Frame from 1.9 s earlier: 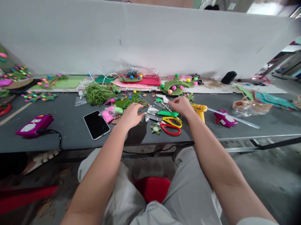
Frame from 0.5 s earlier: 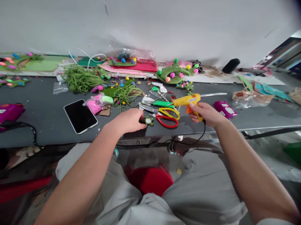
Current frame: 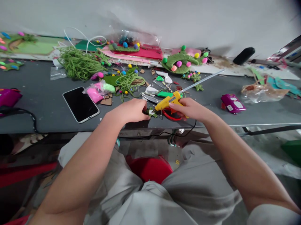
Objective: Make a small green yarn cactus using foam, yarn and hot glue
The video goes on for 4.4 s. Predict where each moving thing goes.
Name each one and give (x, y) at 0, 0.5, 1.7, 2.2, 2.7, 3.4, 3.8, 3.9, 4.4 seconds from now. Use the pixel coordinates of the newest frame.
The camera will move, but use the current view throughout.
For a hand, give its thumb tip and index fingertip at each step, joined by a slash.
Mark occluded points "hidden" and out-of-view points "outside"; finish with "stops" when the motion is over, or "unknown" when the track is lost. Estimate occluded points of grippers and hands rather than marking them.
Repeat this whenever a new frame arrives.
yellow hot glue gun: (171, 100) (169, 101) (211, 87) (208, 88) stops
strand of green yarn: hidden hidden hidden hidden (146, 92) (128, 100) (130, 102) (130, 102) (128, 106)
left hand: (149, 118)/(144, 113) (150, 118)/(144, 112) (142, 103)/(140, 102) (154, 93)/(153, 93) (146, 84)/(147, 86) (147, 111)/(148, 112) (148, 120)/(148, 120) (142, 119)/(144, 119) (116, 115)/(114, 117)
right hand: (168, 105)/(178, 113) (166, 106)/(178, 112) (204, 92)/(206, 94) (202, 95)/(210, 94) (202, 98)/(212, 108) (154, 90)/(153, 88) (155, 93)/(155, 92) (156, 100)/(156, 98) (201, 101)/(212, 106)

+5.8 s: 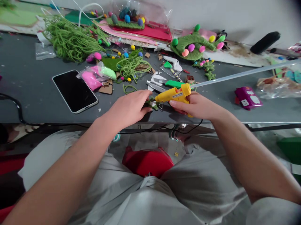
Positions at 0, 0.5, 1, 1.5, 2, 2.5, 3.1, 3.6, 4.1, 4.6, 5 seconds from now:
yellow hot glue gun: hidden (175, 95) (176, 94) (178, 94) (180, 94) (216, 76) (233, 77) (245, 81) (240, 86) (245, 82) (245, 82)
strand of green yarn: (129, 89) (129, 89) (129, 89) (129, 89) (129, 89) (129, 89) (130, 87) (144, 97) (139, 88) (160, 88) (152, 99)
left hand: (148, 109)/(152, 96) (148, 109)/(151, 95) (148, 109)/(150, 95) (148, 109)/(150, 95) (149, 109)/(150, 95) (149, 109)/(149, 96) (142, 106)/(145, 96) (139, 99)/(144, 92) (136, 84)/(138, 78) (148, 93)/(149, 84) (159, 108)/(148, 98)

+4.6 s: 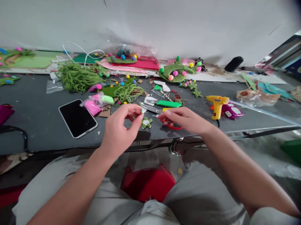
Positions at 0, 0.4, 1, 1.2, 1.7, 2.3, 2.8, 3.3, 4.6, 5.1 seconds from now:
small yarn-wrapped foam star: (146, 122) (146, 122) (146, 122) (147, 122) (150, 122) (151, 123) (150, 119) stops
strand of green yarn: (150, 112) (144, 121) (156, 129) (163, 128) (164, 132) (173, 137) stops
left hand: (140, 117)/(140, 110) (151, 128)/(140, 120) (143, 134)/(137, 121) (144, 126)/(136, 119) (150, 123)/(144, 121) (151, 126)/(145, 121) (152, 125)/(146, 119) (153, 124)/(153, 115) (151, 121)/(152, 115) (152, 120)/(151, 115)
right hand: (164, 113)/(160, 121) (146, 112)/(146, 117) (170, 118)/(173, 121) (183, 126)/(187, 127) (226, 151)/(212, 138) (166, 124)/(165, 120) (157, 116)/(158, 117) (155, 116)/(157, 117) (154, 116)/(156, 117) (153, 118)/(155, 117)

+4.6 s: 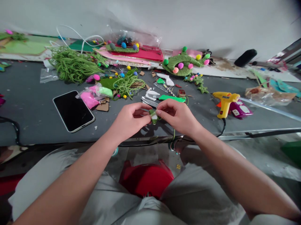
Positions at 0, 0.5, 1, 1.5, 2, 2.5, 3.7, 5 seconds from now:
strand of green yarn: (174, 134) (174, 135) (174, 135) (174, 135) (174, 136) (174, 136) (165, 129) (163, 131)

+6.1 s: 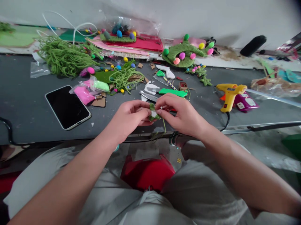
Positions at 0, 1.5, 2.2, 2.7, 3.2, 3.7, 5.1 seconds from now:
small yarn-wrapped foam star: (154, 113) (149, 110) (152, 112) (154, 112) (153, 113) (154, 115) (154, 116)
left hand: (155, 111)/(153, 109) (149, 109)/(148, 105) (155, 110)/(153, 106) (155, 112)/(154, 106) (158, 111)/(155, 107) (157, 117)/(157, 109) (160, 115)/(154, 108)
right hand: (160, 112)/(156, 113) (172, 87)/(167, 88) (149, 110)/(152, 109) (151, 109)/(155, 111) (151, 106)/(157, 114) (151, 109)/(159, 115) (156, 112)/(155, 112)

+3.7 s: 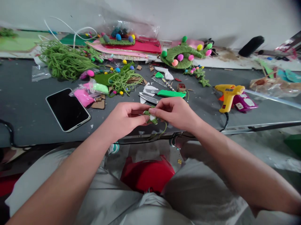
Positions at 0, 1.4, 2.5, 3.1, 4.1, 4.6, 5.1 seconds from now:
left hand: (154, 119)/(155, 110) (158, 117)/(152, 110) (155, 113)/(152, 110) (158, 119)/(154, 111) (158, 114)/(153, 111) (156, 111)/(152, 110) (153, 110)/(151, 109)
right hand: (148, 111)/(157, 116) (154, 114)/(153, 114) (151, 109)/(157, 118) (153, 112)/(155, 117) (212, 117)/(213, 121) (234, 101)/(239, 107) (226, 100)/(223, 103)

